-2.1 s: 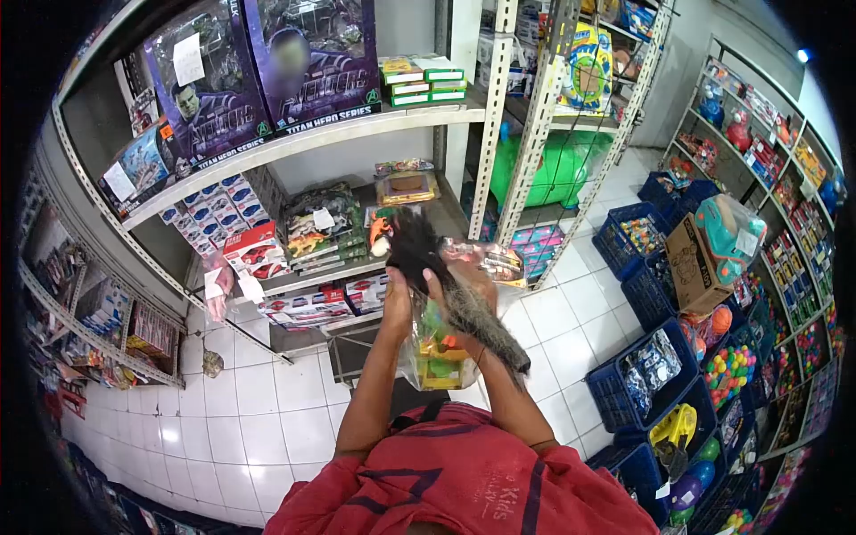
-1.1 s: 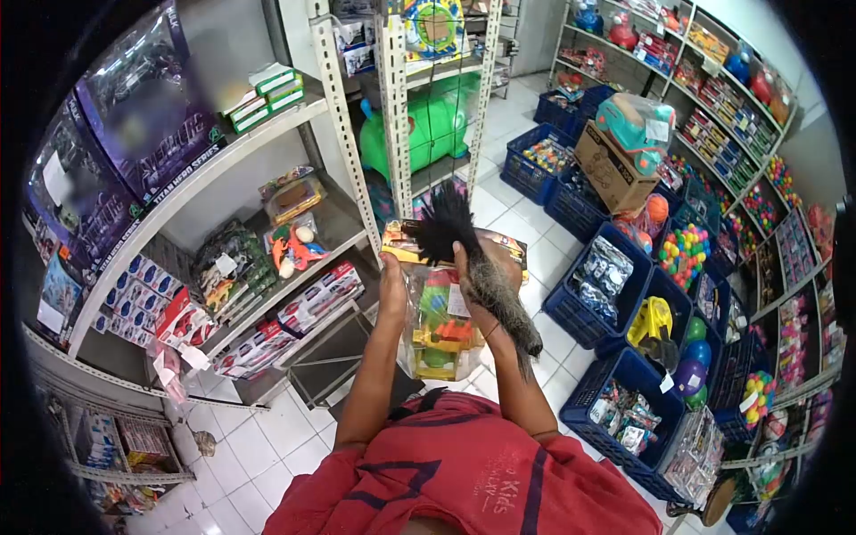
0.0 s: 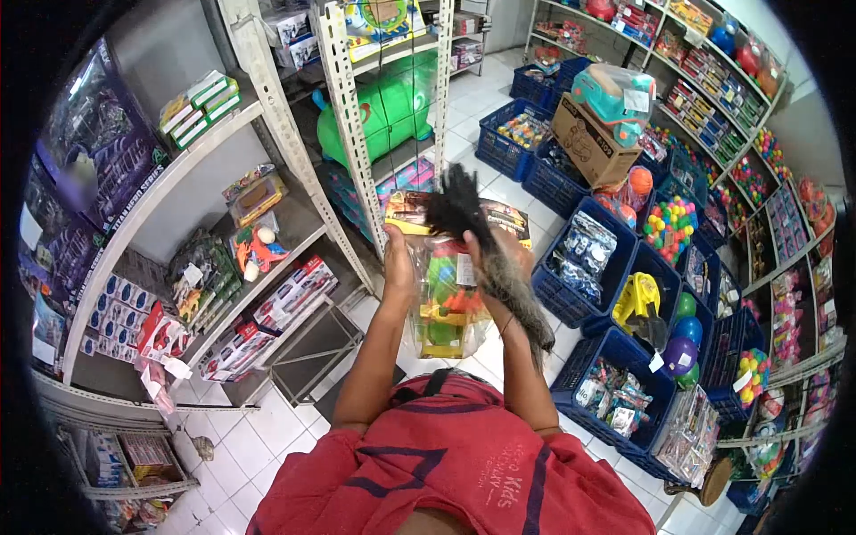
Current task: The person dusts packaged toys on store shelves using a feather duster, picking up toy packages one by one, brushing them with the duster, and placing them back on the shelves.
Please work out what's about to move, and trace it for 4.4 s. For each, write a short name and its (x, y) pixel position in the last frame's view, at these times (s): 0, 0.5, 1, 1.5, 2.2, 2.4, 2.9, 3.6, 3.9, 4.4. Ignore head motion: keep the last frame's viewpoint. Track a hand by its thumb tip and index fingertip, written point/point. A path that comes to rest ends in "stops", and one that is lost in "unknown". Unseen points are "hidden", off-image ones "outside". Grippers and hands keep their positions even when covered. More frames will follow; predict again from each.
black and grey feather duster: (487, 250) (459, 257) (431, 267) (461, 253) (463, 264) (473, 251) (463, 250) (502, 231) (505, 235) (503, 240)
bagged green and yellow toy truck: (448, 285) (424, 286) (415, 295) (418, 286) (413, 284) (406, 284) (394, 296) (446, 248) (442, 248) (416, 196)
left hand: (385, 223)/(414, 214) (366, 226)/(399, 218) (367, 225)/(402, 220) (355, 223)/(389, 215) (357, 214)/(392, 208) (358, 210)/(391, 211) (373, 212)/(393, 222) (419, 259)/(476, 280) (421, 245)/(473, 244) (424, 239)/(440, 232)
right hand: (467, 240)/(475, 227) (436, 241)/(446, 230) (414, 249)/(430, 233) (440, 239)/(452, 229) (440, 243)/(454, 235) (442, 240)/(454, 226) (437, 252)/(448, 253) (485, 216)/(490, 227) (489, 222)/(491, 227) (492, 230)/(488, 230)

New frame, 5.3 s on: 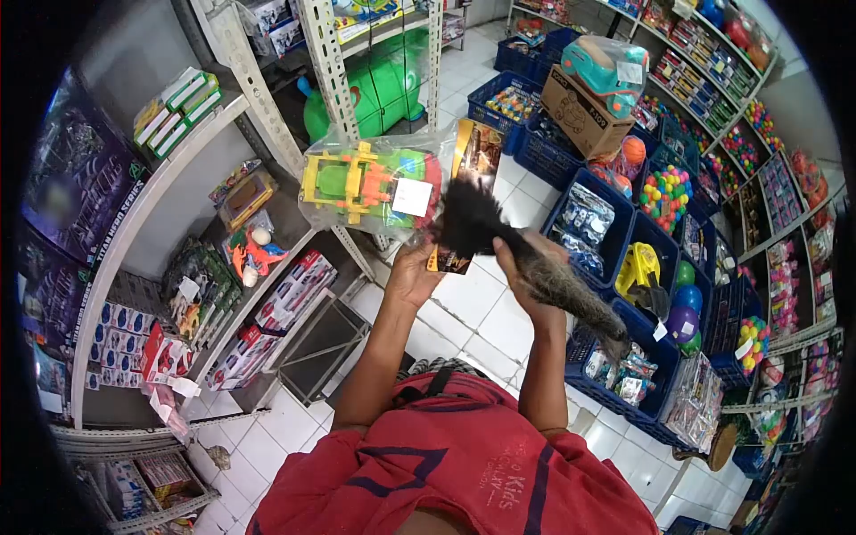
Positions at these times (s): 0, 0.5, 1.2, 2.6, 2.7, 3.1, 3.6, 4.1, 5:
black and grey feather duster: (523, 258) (507, 272) (502, 271) (521, 235) (524, 237) (509, 251) (539, 240) (493, 248) (467, 255)
bagged green and yellow toy truck: (395, 187) (407, 187) (431, 182) (429, 179) (424, 177) (410, 204) (416, 214) (440, 247) (435, 246)
left hand: (432, 241)/(442, 222) (438, 248)/(444, 232) (448, 262)/(443, 245) (428, 280)/(409, 235) (428, 279)/(404, 233) (391, 253)/(389, 235) (412, 257)/(403, 224) (424, 263)/(410, 224) (405, 261)/(404, 232)
right hand: (493, 247)/(505, 253) (485, 256)/(493, 253) (483, 253)/(492, 246) (509, 230)/(494, 201) (515, 232)/(497, 201) (487, 248)/(477, 223) (523, 228)/(527, 229) (474, 233)/(471, 213) (446, 249)/(448, 224)

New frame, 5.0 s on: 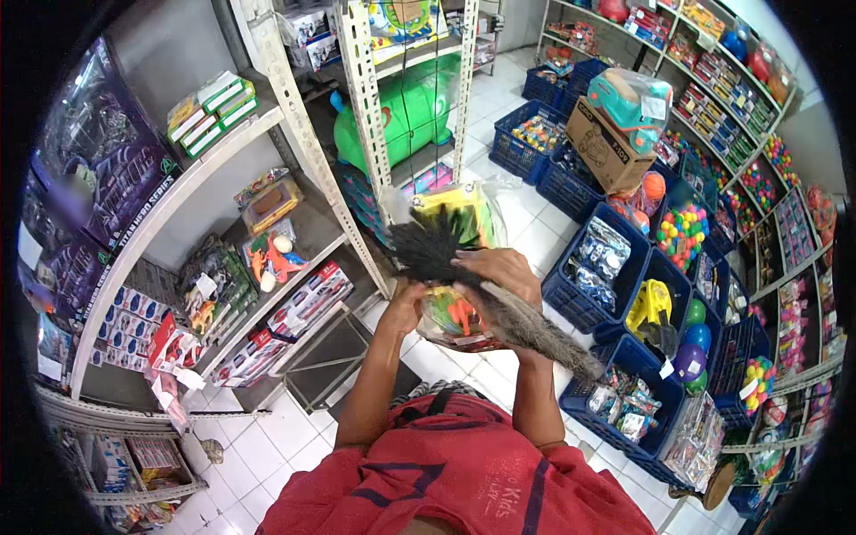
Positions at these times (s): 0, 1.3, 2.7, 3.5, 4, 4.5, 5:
black and grey feather duster: (484, 288) (526, 294) (485, 285) (332, 342) (301, 307) (318, 292) (324, 264)
bagged green and yellow toy truck: (453, 274) (459, 316) (438, 296) (307, 278) (271, 303) (271, 296) (275, 267)
left hand: (424, 286)/(425, 257) (453, 311)/(428, 256) (426, 319)/(426, 254) (293, 316)/(309, 308) (260, 305)/(261, 294) (265, 304)/(248, 286) (273, 282)/(257, 285)
right hand: (465, 281)/(469, 257) (500, 277)/(514, 262) (457, 313)/(468, 256) (325, 344)/(311, 324) (282, 322)/(290, 282) (291, 314)/(297, 280) (296, 280)/(302, 255)

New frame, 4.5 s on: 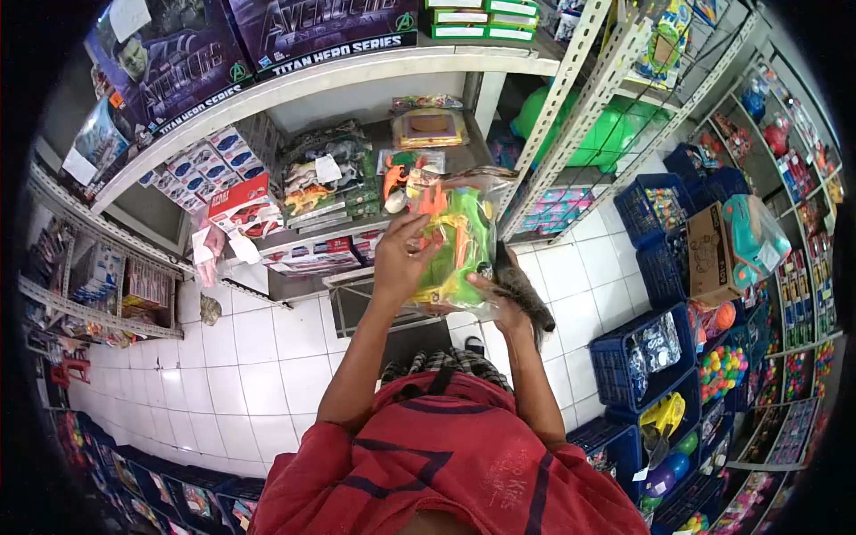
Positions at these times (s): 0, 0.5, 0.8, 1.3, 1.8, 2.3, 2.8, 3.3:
black and grey feather duster: (511, 274) (518, 244) (510, 242) (505, 226) (486, 200) (488, 199) (479, 211) (479, 192)
bagged green and yellow toy truck: (452, 245) (456, 211) (460, 211) (464, 188) (462, 172) (470, 176) stops
left hand: (439, 249)/(427, 217) (450, 227)/(412, 212) (455, 219)/(427, 201) (451, 184)/(429, 172) (450, 155)/(431, 144) (444, 157)/(441, 147) (451, 158)/(454, 145) (473, 183)/(467, 163)
right hand: (470, 279)/(488, 245) (485, 243)/(492, 217) (491, 236)/(503, 217) (493, 233)/(502, 200) (495, 195)/(491, 184) (499, 201)/(493, 179) (493, 213)/(481, 188) (491, 190)/(480, 171)

